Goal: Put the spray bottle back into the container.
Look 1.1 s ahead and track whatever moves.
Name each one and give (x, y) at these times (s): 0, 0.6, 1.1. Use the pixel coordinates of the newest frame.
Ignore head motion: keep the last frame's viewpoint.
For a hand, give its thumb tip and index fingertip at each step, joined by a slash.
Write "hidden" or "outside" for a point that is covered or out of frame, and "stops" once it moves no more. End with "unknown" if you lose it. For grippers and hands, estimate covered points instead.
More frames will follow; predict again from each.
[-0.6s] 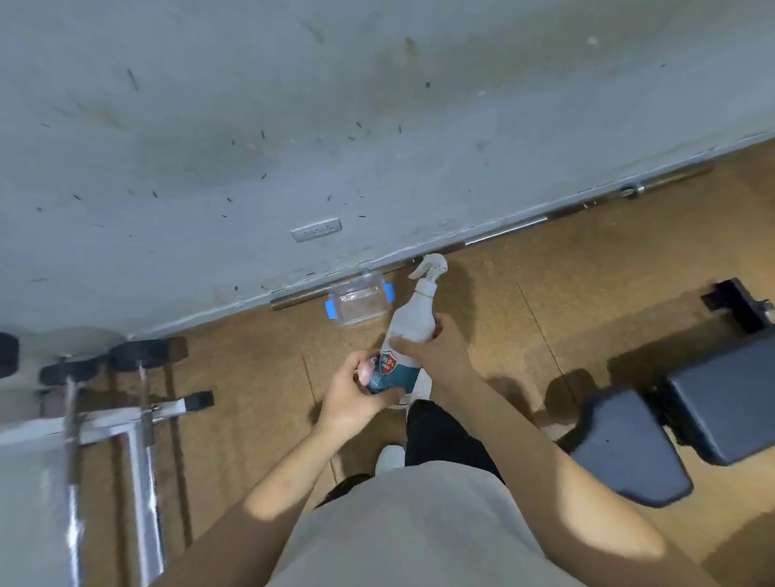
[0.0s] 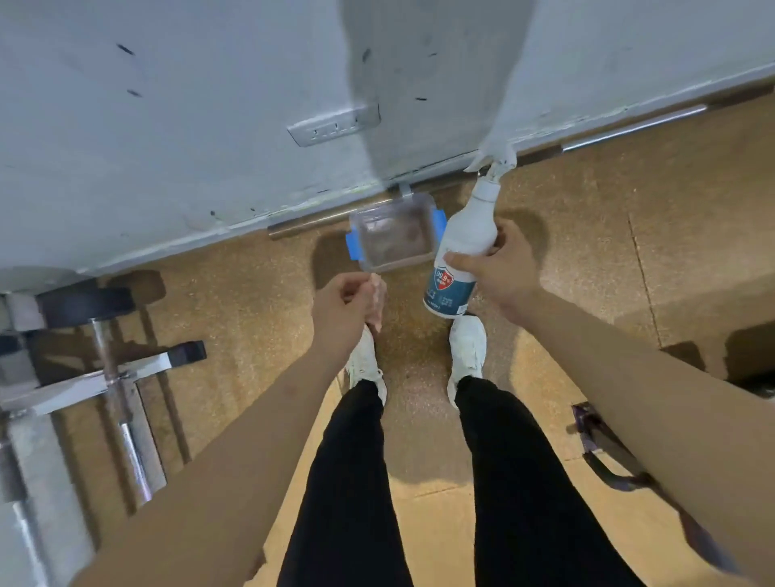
white spray bottle: (469, 240) (417, 212) (407, 214)
pink cloth: (375, 301) (380, 243) (380, 243)
left hand: (370, 291)/(374, 284) (356, 231)/(357, 226) (404, 200)/(403, 196)
right hand: (445, 258)/(478, 226) (407, 230)/(422, 199) (407, 229)/(410, 201)

